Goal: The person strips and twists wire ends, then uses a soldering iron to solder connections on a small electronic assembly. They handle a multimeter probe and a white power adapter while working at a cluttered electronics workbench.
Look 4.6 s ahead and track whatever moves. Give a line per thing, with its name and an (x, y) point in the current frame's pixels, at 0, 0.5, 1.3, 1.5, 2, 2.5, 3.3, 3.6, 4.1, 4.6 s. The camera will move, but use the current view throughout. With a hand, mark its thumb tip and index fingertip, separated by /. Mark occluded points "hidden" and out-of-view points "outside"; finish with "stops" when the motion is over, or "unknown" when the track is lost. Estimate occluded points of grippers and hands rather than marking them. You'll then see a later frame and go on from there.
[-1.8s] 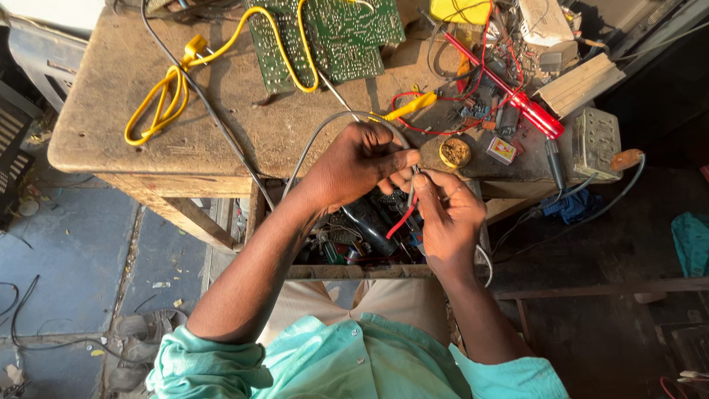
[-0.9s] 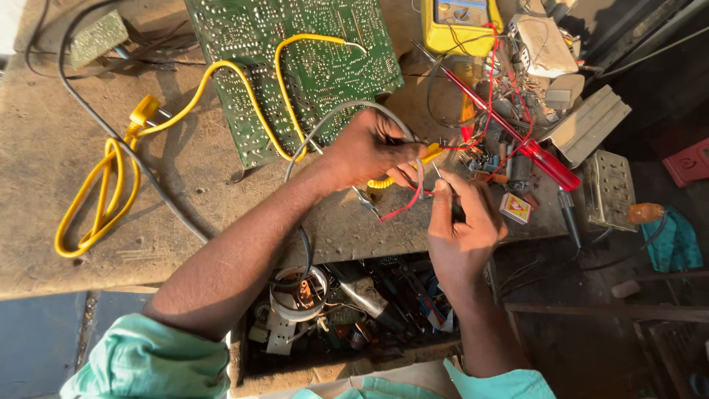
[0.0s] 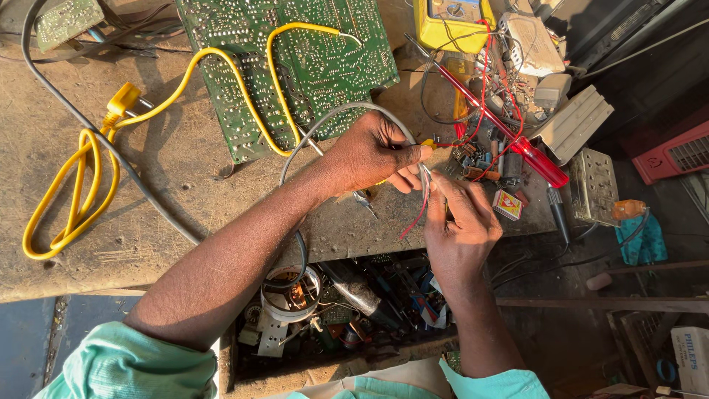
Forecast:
grey cable with red and black inner wires: (357, 105) (357, 114) (356, 112) (357, 113) (429, 163) (318, 238) (320, 241) (326, 236) (346, 234) (348, 233)
small thin metal blade: (428, 173) (428, 181) (428, 182) (433, 177) (446, 180) (443, 192) (434, 202) hidden hidden hidden
left hand: (425, 152)/(423, 166) (428, 167)/(426, 178) (429, 166)/(426, 173) (433, 160)/(430, 176) (426, 182)/(452, 145) (429, 193)/(439, 182) (422, 202)/(436, 195) (422, 182)/(432, 168) (419, 188)/(444, 139) (422, 243)/(445, 153)
right hand: (438, 184)/(437, 171) (445, 195)/(435, 179) (435, 190)/(434, 181) (441, 184)/(438, 174) (459, 184)/(457, 175) (455, 198)/(453, 191) (445, 208)/(442, 204) (448, 191)/(447, 183) (453, 171)/(453, 159) (448, 146)/(448, 130)

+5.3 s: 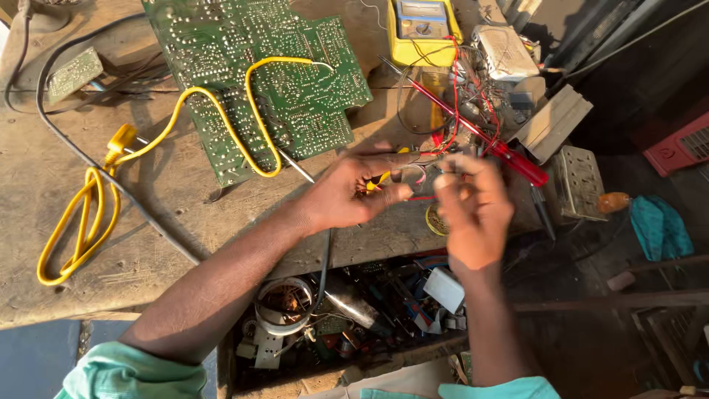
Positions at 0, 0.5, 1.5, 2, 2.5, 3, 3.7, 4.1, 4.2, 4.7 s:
grey cable with red and black inner wires: (328, 244) (332, 242) (320, 240) (321, 240) (314, 241) (325, 238) (325, 241) (325, 242) stops
small thin metal blade: hidden (454, 180) (400, 193) (405, 197) (387, 183) (424, 168) (445, 189) (446, 190) (446, 191) (411, 196)
left hand: (406, 195)/(419, 160) (400, 183)/(413, 161) (380, 150)/(389, 163) (377, 143)/(388, 144) (386, 153)/(392, 158) (389, 182)/(398, 173) (391, 193)/(404, 184) (394, 192)/(406, 182) (398, 194)/(408, 183) (394, 189)/(408, 181)
right hand: (437, 178)/(449, 155) (415, 177)/(449, 158) (385, 191)/(388, 186) (389, 201)/(387, 193) (395, 194)/(395, 186) (433, 175)/(437, 163) (422, 197)/(418, 191) (422, 206)/(413, 195) (420, 212)/(411, 197) (414, 203)/(413, 193)

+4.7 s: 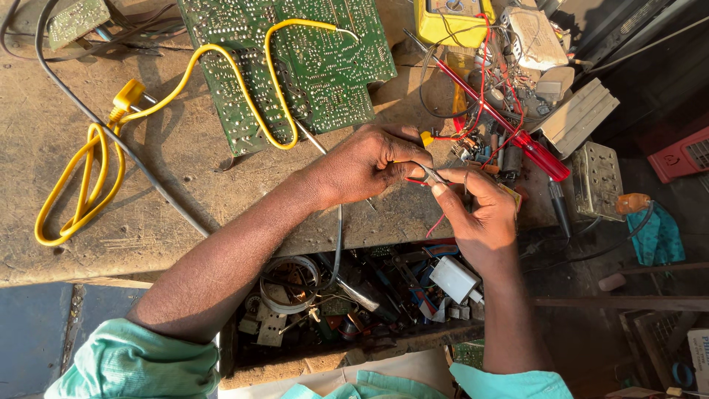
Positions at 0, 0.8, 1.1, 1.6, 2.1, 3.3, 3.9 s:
grey cable with red and black inner wires: (340, 224) (338, 229) (338, 230) (339, 232) (339, 237) (336, 240) (330, 239)
small thin metal blade: (433, 180) (437, 187) (439, 190) (433, 188) (435, 196) (434, 200) (425, 196)
left hand: (417, 170)/(434, 163) (410, 176)/(430, 168) (407, 177)/(432, 168) (408, 183)/(433, 173) (419, 192)/(434, 181) (422, 199)/(433, 189) (417, 196)/(430, 187)
right hand: (436, 187)/(436, 176) (465, 197)/(461, 173) (453, 199)/(448, 181) (448, 198)/(445, 183) (444, 200)/(440, 192) (444, 206)/(439, 200) (431, 200)/(431, 192)

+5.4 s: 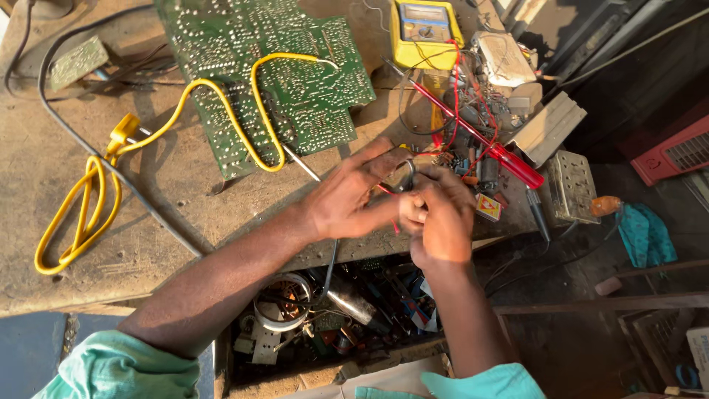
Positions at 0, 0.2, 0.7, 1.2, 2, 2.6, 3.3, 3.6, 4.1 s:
small thin metal blade: hidden hidden hidden (490, 142) (419, 182) (416, 184) (414, 192) (414, 193) (409, 197)
left hand: (408, 208)/(408, 153) (393, 265)/(394, 145) (398, 234)/(401, 166) (402, 187)/(415, 164) (395, 187)/(411, 174) (392, 194)/(409, 175) (400, 202)/(409, 185) (397, 202)/(408, 184) (395, 206)/(408, 191)
right hand: (416, 178)/(417, 176) (413, 163)/(414, 157) (410, 151)/(408, 141) (487, 157)/(483, 150) (437, 192)/(432, 180) (435, 192)/(430, 181) (429, 195)/(426, 185) (426, 200)/(421, 189) (419, 200)/(418, 195)

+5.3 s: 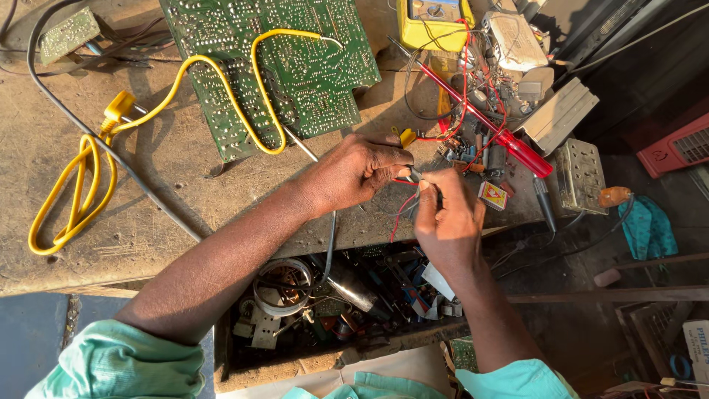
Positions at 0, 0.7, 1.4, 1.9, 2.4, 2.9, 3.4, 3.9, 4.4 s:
grey cable with red and black inner wires: (333, 229) (329, 241) (333, 231) (344, 266) (347, 238) (348, 203) (321, 208) (318, 198) (311, 193)
left hand: (401, 174)/(410, 161) (395, 252)/(405, 142) (402, 226)/(404, 141) (428, 229)/(432, 200) (413, 180)/(424, 164) (398, 164)/(413, 151) (393, 137)/(403, 128) (380, 128)/(387, 120) (380, 125)/(394, 116)
right hand: (427, 182)/(427, 178) (418, 163)/(418, 163) (414, 143)/(423, 154) (513, 112)/(505, 109) (447, 174)/(458, 149) (437, 156)/(451, 139) (431, 153)/(418, 139) (411, 150)/(421, 109) (402, 155)/(393, 149)

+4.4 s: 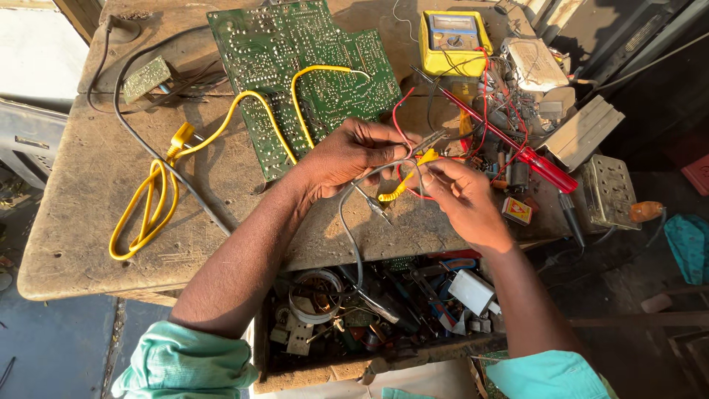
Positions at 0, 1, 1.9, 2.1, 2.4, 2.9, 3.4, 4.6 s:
grey cable with red and black inner wires: (341, 213) (332, 232) (325, 242) (324, 244) (343, 247) (351, 243) (356, 239) (376, 246)
left hand: (404, 153)/(417, 145) (405, 185)/(414, 180) (394, 178)/(395, 144) (393, 195)/(394, 181) (390, 203)/(397, 192) (388, 204)/(389, 194) (388, 202)/(394, 191) (397, 191)/(394, 185)
right hand: (425, 180)/(416, 175) (417, 199)/(398, 147) (427, 199)/(419, 190) (433, 190)/(421, 179) (432, 180)/(428, 172) (437, 171)/(436, 164) (440, 164)/(438, 159) (454, 153)/(449, 148)

